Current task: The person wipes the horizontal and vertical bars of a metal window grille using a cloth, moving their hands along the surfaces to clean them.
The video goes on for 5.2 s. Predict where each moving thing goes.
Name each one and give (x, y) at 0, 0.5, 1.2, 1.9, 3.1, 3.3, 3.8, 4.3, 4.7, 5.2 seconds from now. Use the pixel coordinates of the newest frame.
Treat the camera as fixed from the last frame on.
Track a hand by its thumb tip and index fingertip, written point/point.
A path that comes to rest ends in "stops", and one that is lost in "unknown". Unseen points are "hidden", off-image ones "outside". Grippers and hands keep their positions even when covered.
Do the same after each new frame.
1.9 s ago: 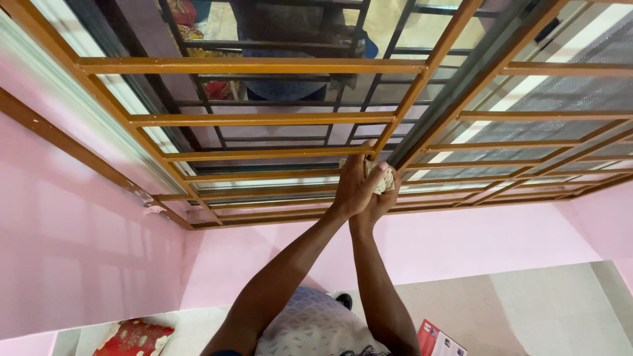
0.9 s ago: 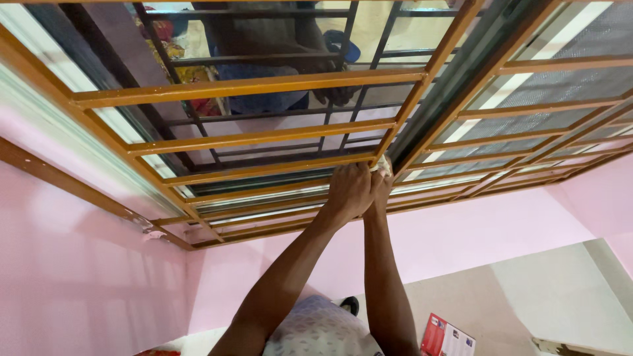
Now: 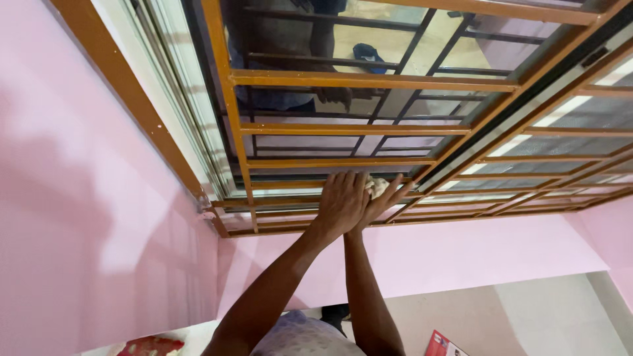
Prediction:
cream cleaning cloth: (376, 187) (304, 183) (389, 174) (237, 192) (219, 212) (219, 212) (225, 212) (226, 226) (287, 209) (344, 201)
left hand: (367, 190)/(363, 176) (301, 192)/(297, 182) (386, 179)/(374, 185) (244, 226)/(229, 207) (226, 223)/(218, 215) (225, 222)/(217, 214) (217, 216)/(213, 208) (226, 226)/(216, 209) (298, 230)/(277, 207) (355, 215)/(336, 192)
right hand: (366, 184)/(398, 181) (304, 184)/(308, 169) (387, 174)/(393, 172) (248, 190)/(253, 185) (223, 212)/(222, 192) (227, 214)/(222, 192) (222, 234)/(219, 212) (232, 234)/(228, 226) (295, 209)/(297, 205) (343, 205)/(347, 192)

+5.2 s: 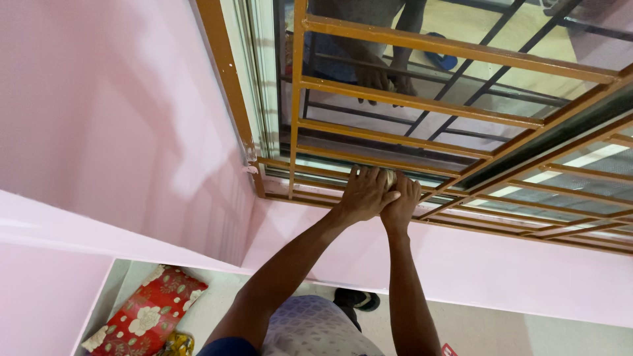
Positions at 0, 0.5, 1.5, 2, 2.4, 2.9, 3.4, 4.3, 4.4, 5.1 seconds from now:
cream cleaning cloth: (391, 179) (338, 172) (450, 200) (518, 190) (515, 181) (508, 182) (499, 189) (417, 183) (394, 178) (330, 167)
left hand: (400, 194)/(385, 168) (345, 177)/(333, 170) (455, 202)/(430, 197) (523, 185)/(505, 162) (514, 186)/(507, 172) (509, 189)/(499, 167) (505, 200)/(490, 180) (418, 193)/(411, 180) (396, 187)/(390, 171) (347, 179)/(332, 163)
right hand: (389, 183)/(396, 171) (338, 179)/(343, 165) (441, 209)/(445, 194) (517, 190)/(525, 185) (519, 184)/(529, 172) (509, 188)/(520, 176) (508, 198)/(510, 189) (430, 190)/(428, 174) (409, 183)/(404, 168) (335, 174)/(332, 162)

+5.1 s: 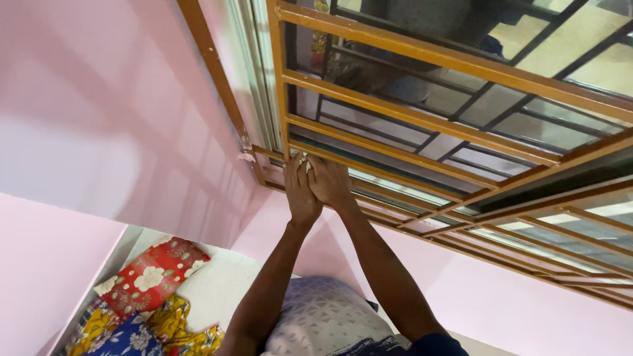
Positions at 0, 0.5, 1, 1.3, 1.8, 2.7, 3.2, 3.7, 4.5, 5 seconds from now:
cream cleaning cloth: (306, 163) (360, 180) (417, 210) (451, 213) (438, 199) (464, 211) (487, 210) (456, 217) (435, 208) (447, 192)
left hand: (320, 177)/(306, 159) (364, 193)/(360, 175) (419, 218)/(420, 200) (449, 224)/(450, 203) (435, 206)/(437, 189) (457, 217)/(457, 195) (474, 231)/(499, 211) (521, 238)/(517, 201) (503, 209)/(480, 200) (467, 193)/(438, 173)
right hand: (311, 170)/(310, 159) (363, 191)/(364, 175) (424, 217)/(426, 202) (463, 230)/(469, 216) (442, 205)/(450, 189) (470, 214)/(479, 200) (474, 209)/(498, 204) (482, 217)/(495, 208) (457, 206)/(475, 201) (449, 205)/(453, 189)

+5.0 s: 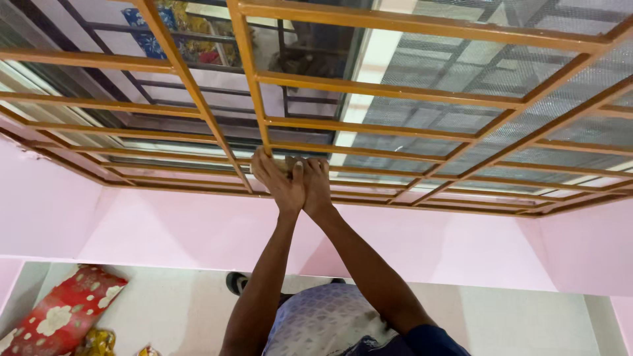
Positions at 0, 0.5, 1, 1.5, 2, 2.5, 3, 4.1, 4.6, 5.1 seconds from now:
cream cleaning cloth: (281, 166) (369, 186) (425, 197) (413, 191) (433, 176) (396, 169) (293, 152) (312, 145) (402, 158) (427, 133)
left hand: (298, 164)/(263, 148) (401, 196)/(383, 163) (435, 204)/(426, 175) (411, 200)/(408, 176) (428, 198)/(421, 165) (387, 174)/(394, 153) (287, 161)/(289, 140) (339, 175)/(334, 143) (428, 201)/(421, 162) (415, 157)/(422, 138)
right hand: (288, 180)/(289, 162) (389, 192)/(392, 180) (418, 202)/(423, 197) (419, 199)/(423, 187) (430, 173)/(452, 165) (389, 162)/(404, 159) (289, 167)/(299, 149) (330, 166)/(336, 143) (407, 173)/(410, 169) (420, 131)/(436, 121)

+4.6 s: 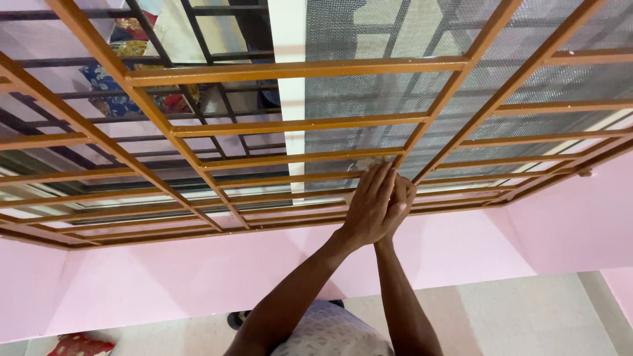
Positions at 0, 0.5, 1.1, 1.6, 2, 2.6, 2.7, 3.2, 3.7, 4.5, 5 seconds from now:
cream cleaning cloth: (374, 168) (389, 143) (179, 190) (181, 182) (309, 159) (432, 141) (440, 129) (335, 117) (177, 134) (318, 150) (346, 145)
left hand: (406, 205)/(392, 169) (382, 167)/(385, 148) (234, 195)/(219, 176) (224, 194)/(207, 153) (320, 164)/(303, 138) (423, 153)/(422, 145) (429, 147)/(430, 136) (295, 127)/(297, 107) (161, 133)/(149, 97) (325, 163)/(319, 110) (364, 144)/(357, 137)
right hand: (382, 182)/(385, 177) (383, 141)/(395, 130) (203, 169)/(204, 148) (222, 178)/(218, 151) (314, 164)/(312, 147) (426, 141)/(440, 122) (424, 129)/(447, 106) (312, 137)/(316, 108) (184, 135)/(175, 112) (336, 143)/(337, 126) (380, 130)/(387, 127)

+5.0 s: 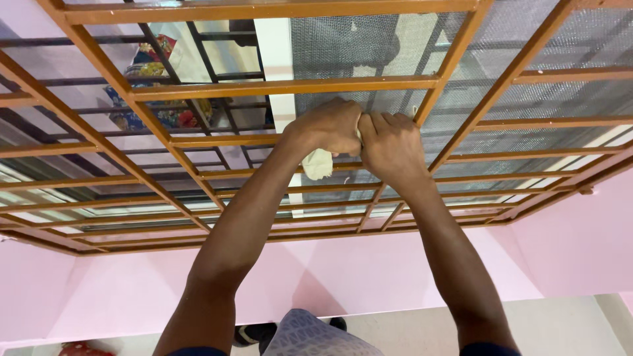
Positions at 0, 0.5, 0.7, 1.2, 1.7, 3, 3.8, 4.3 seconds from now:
cream cleaning cloth: (331, 153) (371, 130) (377, 130) (368, 133) (347, 135) (289, 133) (304, 135) (297, 125)
left hand: (348, 152)/(342, 146) (360, 139)/(356, 129) (367, 136)/(363, 112) (355, 142)/(354, 126) (326, 147)/(324, 130) (236, 150)/(231, 138) (253, 149)/(247, 138) (270, 139)/(260, 123)
right hand: (363, 138)/(369, 135) (376, 128)/(375, 124) (375, 126)/(376, 123) (352, 126)/(363, 117) (323, 132)/(330, 120) (242, 138)/(244, 139) (260, 140)/(260, 139) (279, 140)/(274, 130)

